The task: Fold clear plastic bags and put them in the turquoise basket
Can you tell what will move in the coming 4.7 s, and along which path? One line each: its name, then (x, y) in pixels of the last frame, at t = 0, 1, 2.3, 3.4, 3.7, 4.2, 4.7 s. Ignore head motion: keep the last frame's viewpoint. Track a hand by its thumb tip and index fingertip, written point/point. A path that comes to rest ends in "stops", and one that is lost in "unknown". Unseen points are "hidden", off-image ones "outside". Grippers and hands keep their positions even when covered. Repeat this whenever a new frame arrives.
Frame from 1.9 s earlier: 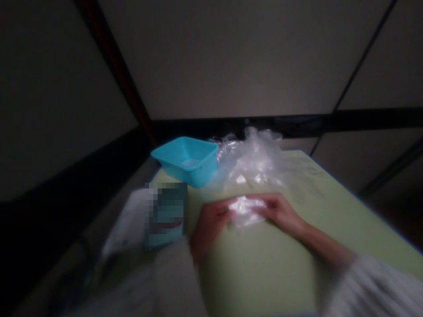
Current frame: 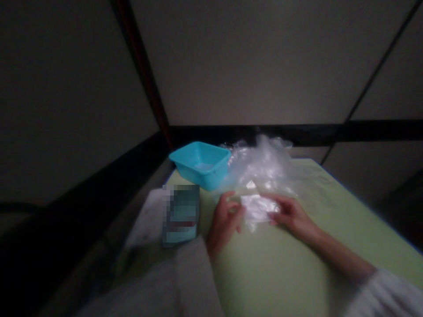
folded clear plastic bag: (258, 209) (261, 212) (314, 179) (287, 186) (283, 183) (276, 195) (267, 194)
turquoise plastic basket: (202, 164) (203, 163) (244, 172) (278, 207) stops
left hand: (245, 207)/(236, 194) (225, 195)/(224, 179) (236, 218)/(244, 220) (248, 244)/(265, 230) (247, 245)/(266, 229) (249, 244)/(267, 232) (249, 244)/(267, 233)
right hand: (266, 216)/(260, 197) (265, 212)/(259, 200) (323, 178)/(319, 163) (297, 191)/(288, 187) (311, 198)/(284, 183) (283, 191)/(277, 192) (274, 178)/(275, 186)

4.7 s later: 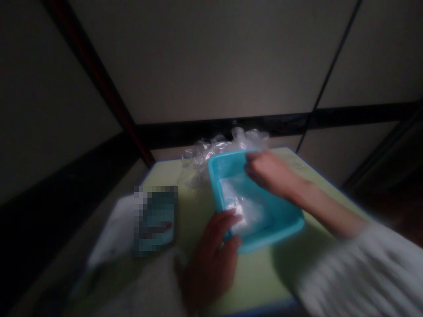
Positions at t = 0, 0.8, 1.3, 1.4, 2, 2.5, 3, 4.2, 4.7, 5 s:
folded clear plastic bag: (245, 187) (239, 191) (240, 192) (241, 192) (212, 167) (187, 162) hidden hidden hidden hidden
turquoise plastic basket: (254, 199) (252, 197) (253, 199) (254, 200) (218, 168) (184, 159) (181, 163) stops
thin clear plastic bag: hidden hidden hidden hidden hidden hidden (256, 175) (239, 196) (247, 207) (250, 217)
left hand: (227, 239)/(243, 225) (229, 238)/(243, 230) (231, 241)/(242, 243) (232, 242)/(241, 245) (212, 216)/(216, 219) (191, 179)/(189, 177) (191, 177)/(189, 172) (224, 204)/(223, 212) (230, 209)/(230, 215) (217, 204)/(211, 204)
right hand: (250, 169)/(252, 177) (252, 193)/(244, 190) (259, 200)/(250, 195) (264, 201)/(251, 198) (284, 151)/(278, 152) (261, 179)/(256, 177) (259, 176)/(259, 164) (249, 218)/(253, 215) (250, 200)/(250, 202) (253, 195)/(252, 193)

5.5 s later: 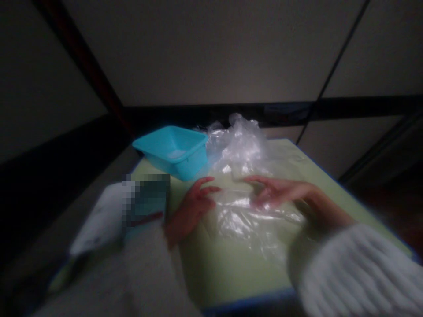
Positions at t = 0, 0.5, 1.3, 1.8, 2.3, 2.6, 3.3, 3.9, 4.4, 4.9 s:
thin clear plastic bag: (246, 216) (249, 208) (250, 210) (250, 218) (248, 217) (249, 219) (249, 219) (251, 224) (250, 221) (250, 220)
left hand: (217, 204)/(213, 182) (218, 193)/(212, 183) (216, 196)/(208, 183) (226, 211)/(220, 189) (213, 205)/(210, 188) (232, 217)/(235, 198) (226, 233)/(228, 198) (230, 208)/(233, 191) (237, 222)/(232, 197) (234, 223)/(225, 194)
right hand: (272, 212)/(244, 184) (261, 189)/(249, 173) (275, 173)/(262, 170) (237, 202)/(228, 192) (236, 218)/(225, 190) (244, 234)/(230, 188) (258, 242)/(237, 189) (233, 234)/(223, 191) (241, 204)/(238, 177) (245, 202)/(241, 177)

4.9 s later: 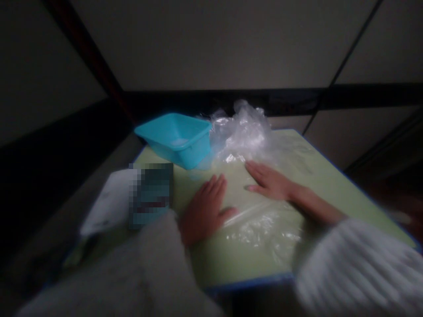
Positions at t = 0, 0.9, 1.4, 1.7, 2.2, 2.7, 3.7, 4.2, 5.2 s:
left hand: (237, 210)/(228, 183) (236, 214)/(223, 182) (253, 195)/(246, 174) (246, 200)/(240, 178) (230, 204)/(230, 180) (231, 202)/(230, 174) (236, 204)/(234, 184) (227, 202)/(223, 181) (282, 222)/(264, 192)
right hand: (247, 191)/(244, 167) (255, 186)/(250, 164) (247, 194)/(239, 170) (246, 193)/(240, 170) (253, 187)/(244, 166) (271, 217)/(266, 179) (270, 215)/(265, 182) (261, 228)/(257, 184) (265, 250)/(262, 203)

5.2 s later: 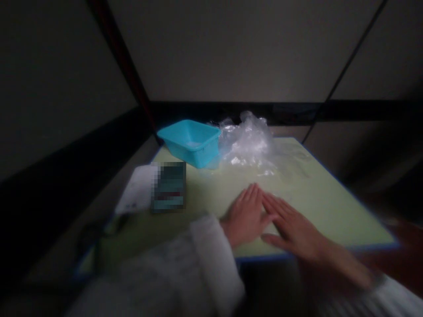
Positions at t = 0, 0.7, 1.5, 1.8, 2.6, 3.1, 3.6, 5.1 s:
left hand: (279, 216)/(264, 191) (234, 205)/(230, 186) (254, 197)/(248, 180) (245, 198)/(240, 180) (230, 197)/(226, 176) (239, 211)/(238, 189) (232, 197)/(238, 185) (240, 212)/(246, 200)
right hand: (264, 240)/(262, 199) (268, 238)/(268, 201) (251, 201)/(251, 179) (253, 204)/(253, 180) (271, 200)/(268, 175) (256, 243)/(249, 205) (292, 270)/(272, 238) (272, 203)/(279, 208)

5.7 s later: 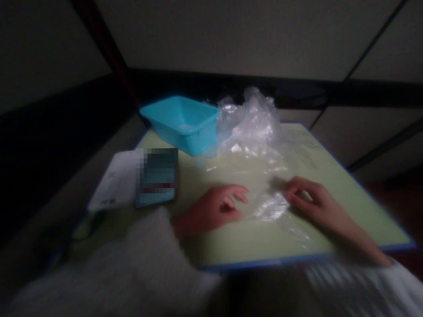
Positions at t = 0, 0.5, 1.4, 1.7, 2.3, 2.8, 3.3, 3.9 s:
thin clear plastic bag: (259, 198) (260, 199) (259, 200) (260, 201) (253, 203) (256, 201) (257, 201) (257, 153)
left hand: (241, 216)/(249, 197) (244, 222)/(252, 205) (244, 230)/(259, 222) (243, 233)/(260, 226) (214, 180)/(216, 175) (215, 175)/(217, 180) (214, 177)/(215, 182) (218, 169)/(215, 169)
right hand: (286, 194)/(289, 202) (278, 196)/(281, 203) (311, 254)/(291, 228) (320, 257)/(299, 229) (263, 172)/(264, 172) (274, 178)/(280, 181) (284, 178)/(286, 182) (303, 149)/(302, 151)

